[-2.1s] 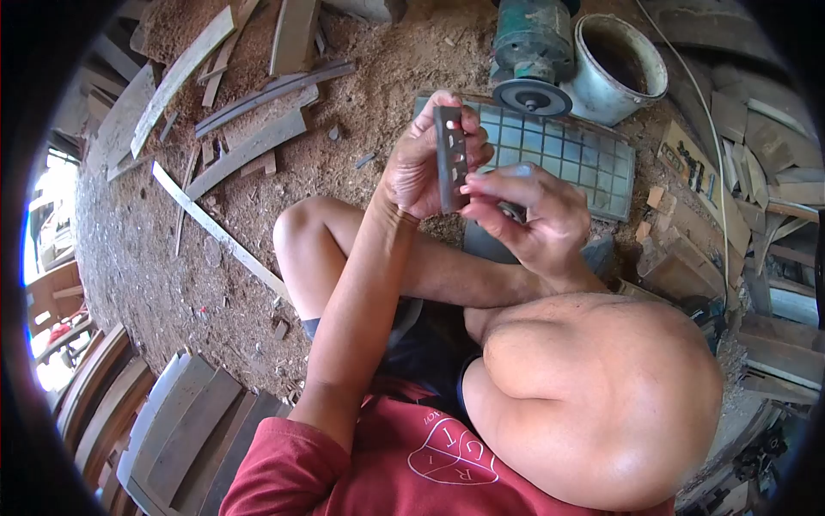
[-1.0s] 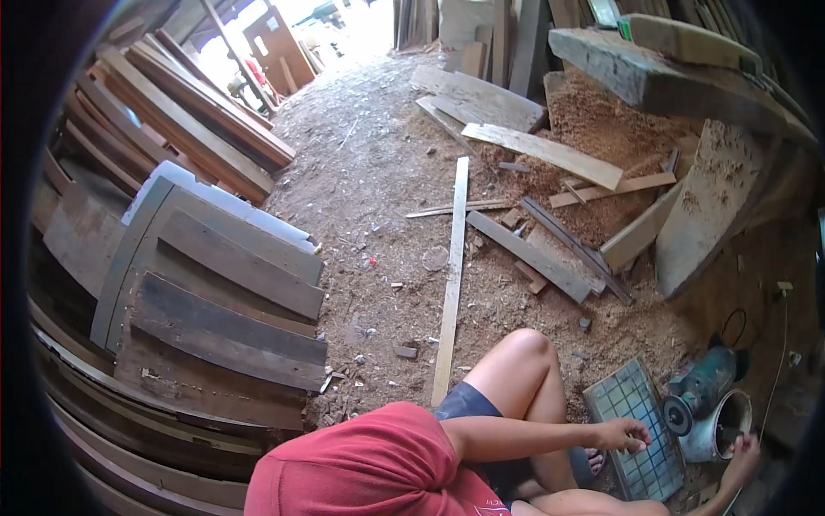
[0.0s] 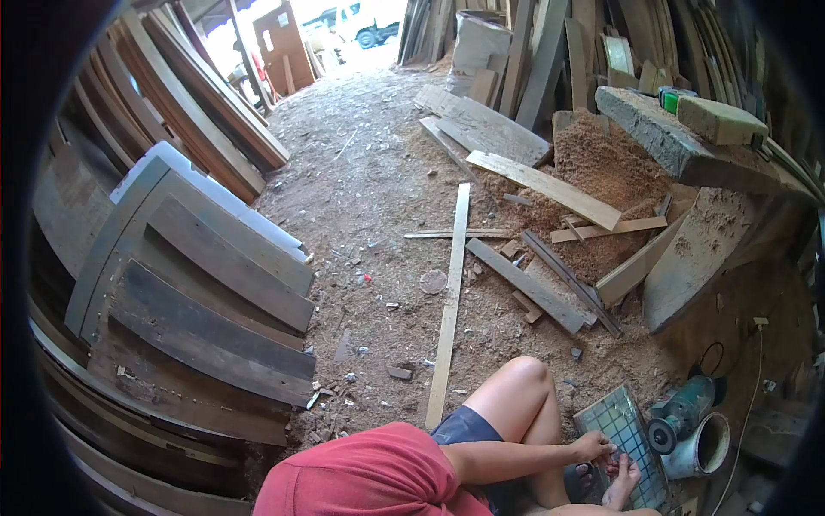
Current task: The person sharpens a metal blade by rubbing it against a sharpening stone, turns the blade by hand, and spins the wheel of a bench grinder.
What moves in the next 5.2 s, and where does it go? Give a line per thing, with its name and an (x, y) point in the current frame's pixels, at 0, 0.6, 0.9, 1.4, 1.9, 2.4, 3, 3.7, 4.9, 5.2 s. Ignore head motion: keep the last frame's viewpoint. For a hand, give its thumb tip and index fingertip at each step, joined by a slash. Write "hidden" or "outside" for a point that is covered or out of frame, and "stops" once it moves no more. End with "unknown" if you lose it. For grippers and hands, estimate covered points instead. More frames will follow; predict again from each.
slotted metal planer blade: (614, 461) (615, 461) (615, 462) (642, 464) (670, 465) (699, 464) (635, 445) (636, 430) stops
left hand: (616, 448)/(609, 456) (615, 450)/(609, 456) (616, 450)/(609, 457) (620, 451)/(619, 455) (616, 453)/(618, 454) (640, 457)/(641, 457) (632, 441)/(625, 444) (631, 422)/(628, 417) stops
right hand: (628, 453)/(622, 457) (630, 455)/(622, 459) (629, 455)/(622, 459) (692, 461)/(683, 462) (692, 441)/(690, 436) (694, 459)/(689, 461) (640, 454)/(639, 451) (640, 439)/(638, 442) stops

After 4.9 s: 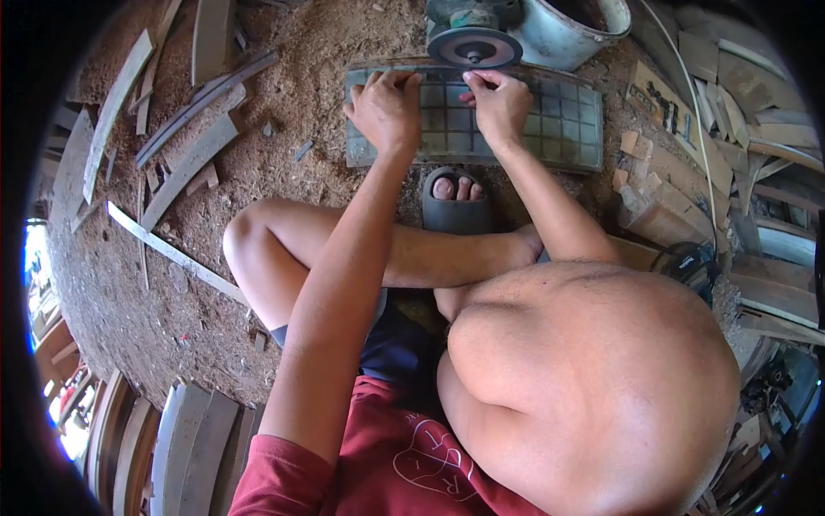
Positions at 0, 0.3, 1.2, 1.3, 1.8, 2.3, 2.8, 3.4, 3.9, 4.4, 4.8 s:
slotted metal planer blade: (442, 77) (444, 76) (458, 76) (460, 77) (466, 76) (481, 78) (495, 81) (441, 79) (442, 76) (448, 77) (454, 76)
left hand: (415, 77)/(406, 77) (419, 76)/(408, 75) (431, 77)/(423, 73) (434, 75)/(426, 71) (441, 75)/(429, 72) (453, 79)/(444, 76) (472, 79)/(461, 76) (414, 82)/(408, 84) (415, 79)/(407, 81) (422, 77)/(413, 77) (428, 77)/(419, 76)
right hand: (469, 74)/(470, 77) (470, 72)/(471, 76) (485, 75)/(484, 78) (488, 74)/(486, 78) (492, 75)/(491, 80) (506, 76)/(504, 80) (519, 84)/(518, 86) (469, 74)/(469, 79) (470, 74)/(470, 79) (475, 74)/(475, 78) (481, 74)/(480, 80)

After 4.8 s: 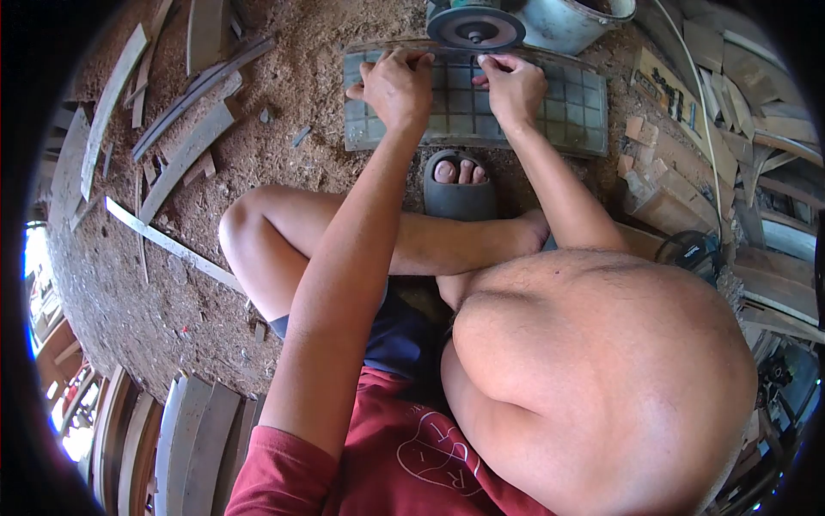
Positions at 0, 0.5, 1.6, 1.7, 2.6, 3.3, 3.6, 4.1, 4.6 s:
slotted metal planer blade: (455, 58) (464, 60) (481, 61) (481, 60) (497, 62) (485, 65) (446, 62) stops
left hand: (428, 59)/(419, 58) (433, 58)/(427, 56) (452, 60)/(443, 58) (453, 60)/(444, 58) (466, 60)/(459, 59) (460, 62)/(451, 59) (417, 64)/(412, 63) stops
right hand: (482, 56)/(482, 62) (490, 57)/(490, 61) (506, 59)/(505, 64) (507, 59)/(506, 64) (522, 61)/(520, 65) (513, 68)/(511, 70) (474, 59)/(473, 64) stops

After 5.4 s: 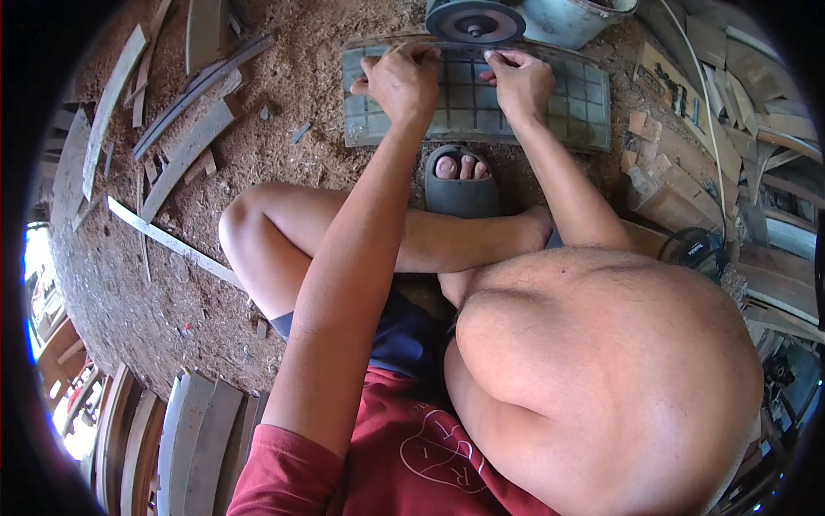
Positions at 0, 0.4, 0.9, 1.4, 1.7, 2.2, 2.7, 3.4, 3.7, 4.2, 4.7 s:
slotted metal planer blade: (463, 53) (469, 54) (478, 55) (487, 55) (490, 55) (498, 57) (496, 95) (464, 114) stops
left hand: (432, 52)/(425, 51) (443, 50)/(432, 47) (449, 53)/(440, 51) (463, 51)/(449, 49) (462, 54)/(453, 53) (473, 51)/(462, 48) (489, 62)/(509, 59) (453, 62)/(487, 51) (448, 60)/(480, 47) (448, 62)/(476, 47) (443, 65)/(474, 47)
right hand: (488, 52)/(489, 56) (496, 52)/(495, 57) (504, 53)/(503, 58) (513, 54)/(512, 60) (516, 55)/(514, 59) (525, 57)/(522, 62) (490, 138)/(504, 130) (455, 165)/(468, 158) stops

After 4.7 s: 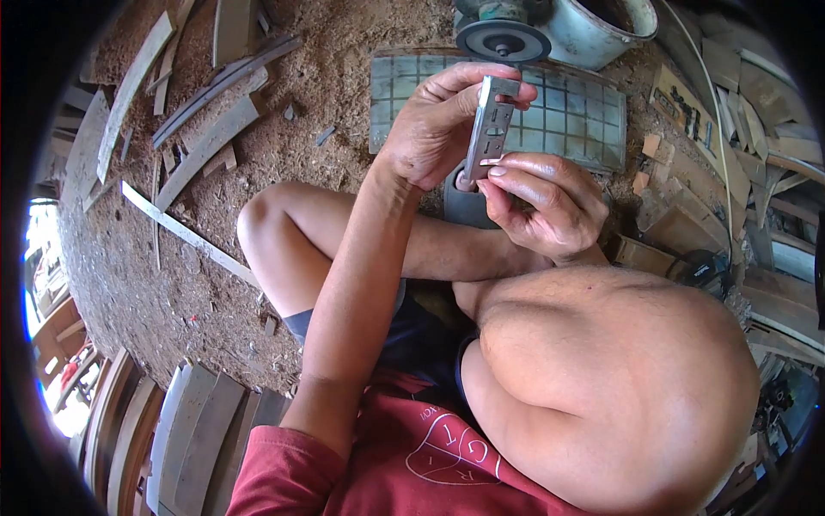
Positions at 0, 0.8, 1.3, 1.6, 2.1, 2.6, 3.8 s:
slotted metal planer blade: (491, 130) (491, 122) (636, 11) hidden hidden hidden (464, 70)
left hand: (477, 85)/(506, 68) (475, 79)/(496, 61) (540, 97)/(537, 74) (526, 121)/(522, 105) (521, 124)/(519, 111) (512, 118)/(513, 109) (439, 71)/(426, 68)
right hand: (483, 178)/(498, 173) (490, 171)/(506, 159) (660, 26)/(660, 34) outside outside outside (487, 69)/(489, 71)

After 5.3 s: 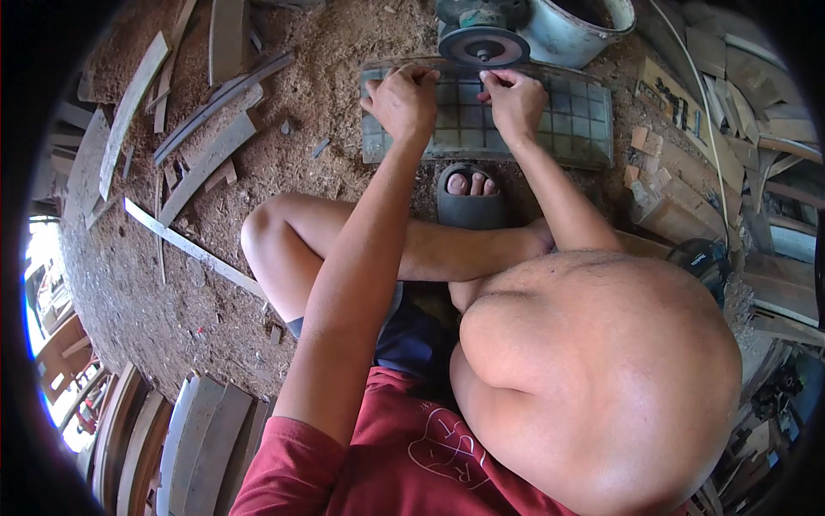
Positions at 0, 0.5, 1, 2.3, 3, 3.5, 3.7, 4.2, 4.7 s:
slotted metal planer blade: (459, 76) (464, 76) (472, 75) (488, 76) (498, 77) (505, 79) (509, 82) (458, 79) (457, 77)
left hand: (433, 75)/(425, 73) (439, 75)/(430, 73) (444, 73)/(442, 71) (465, 74)/(456, 71) (474, 73)/(465, 72) (481, 76)/(471, 76) (486, 78)/(479, 74) (437, 85)/(428, 83) (434, 82)/(427, 80)
right hand: (484, 73)/(486, 77) (489, 73)/(491, 77) (497, 72)/(498, 76) (513, 75)/(512, 79) (522, 76)/(521, 79) (529, 79)/(528, 82) (532, 85)/(531, 87) (482, 74)/(484, 78) (483, 72)/(485, 76)

